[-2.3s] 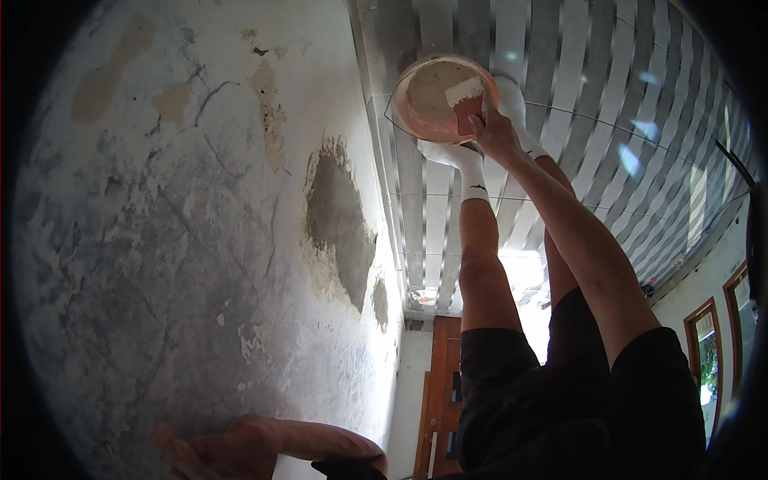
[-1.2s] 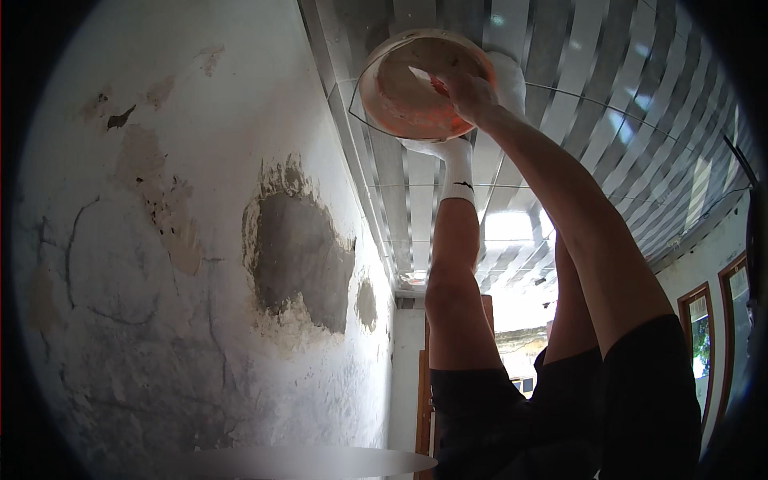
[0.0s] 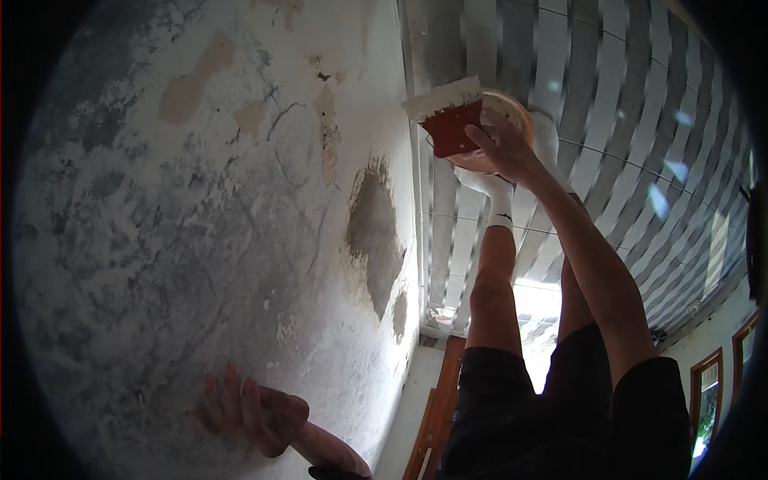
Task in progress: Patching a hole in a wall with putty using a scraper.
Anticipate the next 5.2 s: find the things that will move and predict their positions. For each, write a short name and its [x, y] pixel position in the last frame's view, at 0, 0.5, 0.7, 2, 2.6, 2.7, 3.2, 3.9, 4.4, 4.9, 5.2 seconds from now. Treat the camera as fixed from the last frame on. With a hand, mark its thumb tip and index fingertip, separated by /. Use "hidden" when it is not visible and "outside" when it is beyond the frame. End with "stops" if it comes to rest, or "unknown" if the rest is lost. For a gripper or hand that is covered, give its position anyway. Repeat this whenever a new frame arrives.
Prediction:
red plastic putty scraper: [449, 119] [357, 81] [361, 84] [317, 88] [357, 79] [338, 83] [342, 83] [324, 82] [344, 66] [336, 69] [337, 105]
left hand: [246, 390]/[239, 374] [239, 380]/[239, 367] [238, 382]/[234, 371] [221, 377]/[212, 361] [236, 390]/[229, 378] [236, 390]/[229, 379] [234, 379]/[230, 368] [232, 372]/[230, 360] [235, 366]/[234, 357] [234, 343]/[231, 331] [235, 344]/[234, 332]
right hand: [467, 128]/[468, 118] [376, 111]/[379, 93] [373, 116]/[374, 93] [335, 132]/[341, 90] [365, 120]/[367, 79] [358, 121]/[360, 81] [352, 116]/[354, 81] [337, 125]/[338, 88] [349, 116]/[353, 73] [351, 120]/[351, 77] [357, 158]/[351, 113]

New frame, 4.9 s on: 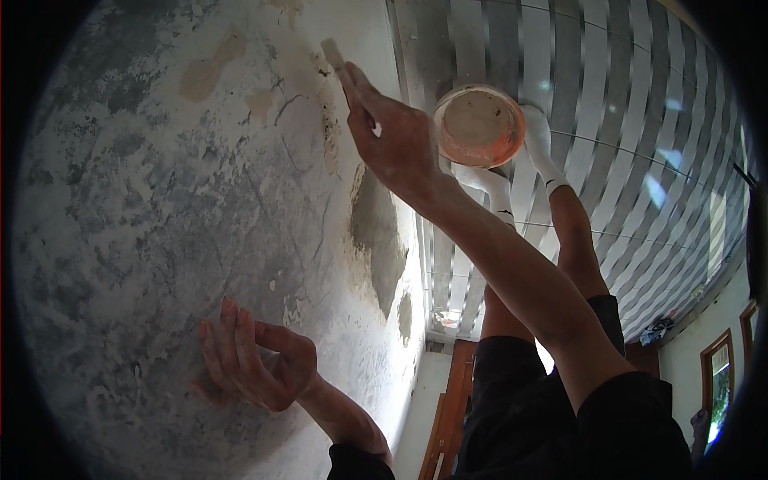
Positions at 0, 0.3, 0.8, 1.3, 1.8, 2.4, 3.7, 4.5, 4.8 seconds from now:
red plastic putty scraper: [338, 64] [341, 96] [372, 87] [352, 87] [340, 92] [350, 105] [351, 118] [475, 126] [471, 128]
left hand: [241, 322]/[239, 306] [242, 323]/[241, 308] [239, 323]/[238, 309] [240, 324]/[238, 308] [240, 325]/[237, 309] [242, 326]/[241, 312] [237, 325]/[233, 311] [301, 275]/[297, 263] [330, 272]/[300, 267]
right hand: [354, 109]/[352, 70] [360, 145]/[354, 101] [386, 97]/[377, 94] [367, 107]/[354, 108] [352, 110]/[344, 111] [357, 125]/[350, 122] [365, 130]/[357, 128] [488, 131]/[482, 122] [480, 135]/[481, 134]

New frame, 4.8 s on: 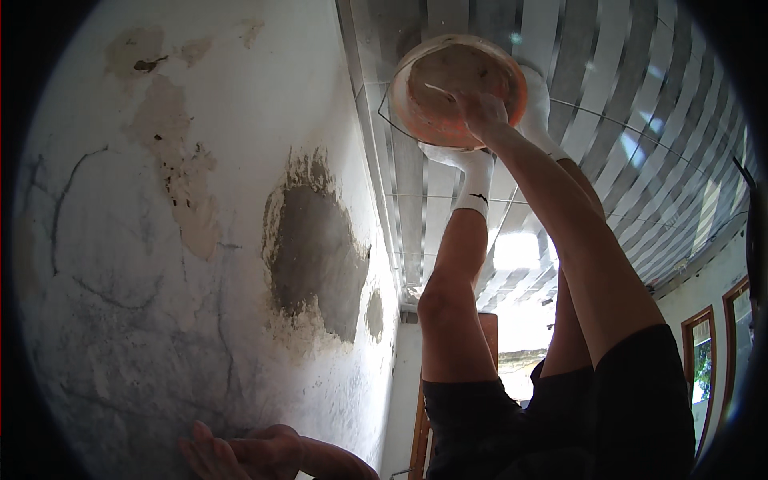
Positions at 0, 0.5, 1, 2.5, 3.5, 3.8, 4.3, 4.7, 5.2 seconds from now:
red plastic putty scraper: [444, 94] [449, 101] [266, 63] [245, 43] [191, 107] [271, 75] [249, 97] [234, 84] [276, 62]
left hand: [250, 448]/[209, 454] [211, 405]/[198, 397] [131, 299]/[82, 271] [113, 274]/[75, 241] [108, 275]/[78, 243] [117, 271]/[87, 238] [116, 278]/[88, 243] [111, 267]/[75, 247] [119, 274]/[84, 252]
right hand: [457, 103]/[457, 101] [479, 104]/[473, 103] [307, 64]/[295, 70] [285, 93]/[293, 69] [236, 149]/[219, 116] [300, 102]/[305, 90] [284, 104]/[265, 110] [277, 98]/[259, 103] [303, 95]/[308, 82]

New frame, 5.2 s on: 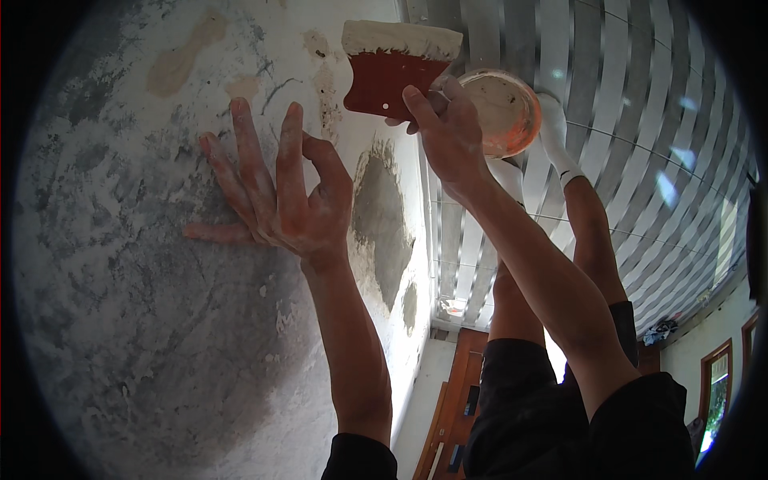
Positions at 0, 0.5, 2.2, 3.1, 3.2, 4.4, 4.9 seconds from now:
red plastic putty scraper: [396, 72] [415, 97] [353, 67] [392, 145] [390, 144] [371, 133] [360, 133]
left hand: [302, 134]/[303, 108] [424, 199]/[395, 150] [206, 329]/[189, 310] [225, 277]/[217, 259] [228, 262]/[221, 245] [268, 203]/[267, 188] [266, 204]/[264, 190]
right hand: [409, 88]/[407, 85] [420, 121]/[423, 121] [372, 113]/[361, 78] [417, 152]/[407, 155] [415, 152]/[406, 157] [385, 131]/[389, 148] [380, 128]/[387, 143]

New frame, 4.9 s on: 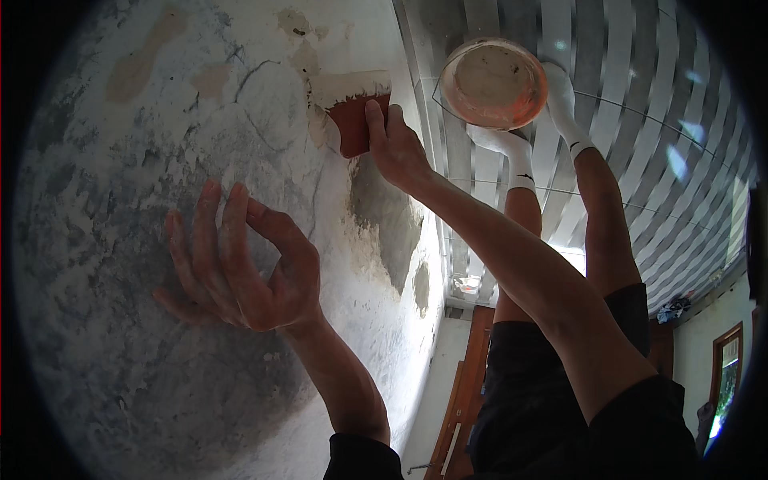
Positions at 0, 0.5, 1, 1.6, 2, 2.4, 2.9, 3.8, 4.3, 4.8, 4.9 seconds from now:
red plastic putty scraper: [353, 110] [362, 117] [360, 112] [359, 114] [355, 116] [369, 109] [340, 120] [344, 132] [344, 148] [348, 145] [360, 143]
right hand: [373, 104]/[384, 120] [380, 113]/[387, 129] [378, 107]/[388, 123] [378, 110]/[384, 126] [375, 114]/[380, 132] [385, 111]/[381, 132] [363, 115]/[358, 138] [364, 129]/[361, 148] [364, 146]/[358, 166] [369, 145]/[364, 166] [378, 143]/[369, 163]

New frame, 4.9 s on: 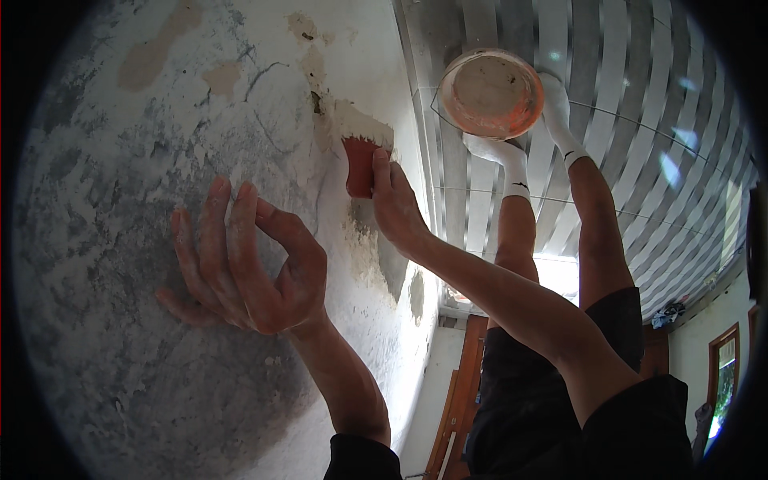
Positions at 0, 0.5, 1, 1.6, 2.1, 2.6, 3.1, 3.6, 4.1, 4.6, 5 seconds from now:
red plastic putty scraper: [362, 148] [364, 100] [352, 99] [374, 97] [356, 91] [358, 62] [474, 106] [532, 119] [511, 107] [509, 86] [500, 100]
left hand: [252, 197]/[247, 181] [257, 197]/[250, 179] [262, 200]/[252, 185] [270, 203]/[260, 189] [266, 203]/[256, 188] [265, 196]/[259, 180] [296, 182]/[291, 170] [326, 203]/[326, 185] [337, 229]/[334, 213] [344, 252]/[346, 238] [340, 243]/[347, 228]
right hand: [381, 148]/[370, 168] [375, 108]/[370, 134] [374, 98]/[374, 123] [385, 95]/[386, 115] [378, 85]/[382, 106] [376, 60]/[379, 84] [494, 101]/[493, 109] [540, 117]/[547, 124] [518, 121]/[526, 121] [520, 100]/[519, 100] [514, 110]/[515, 110]

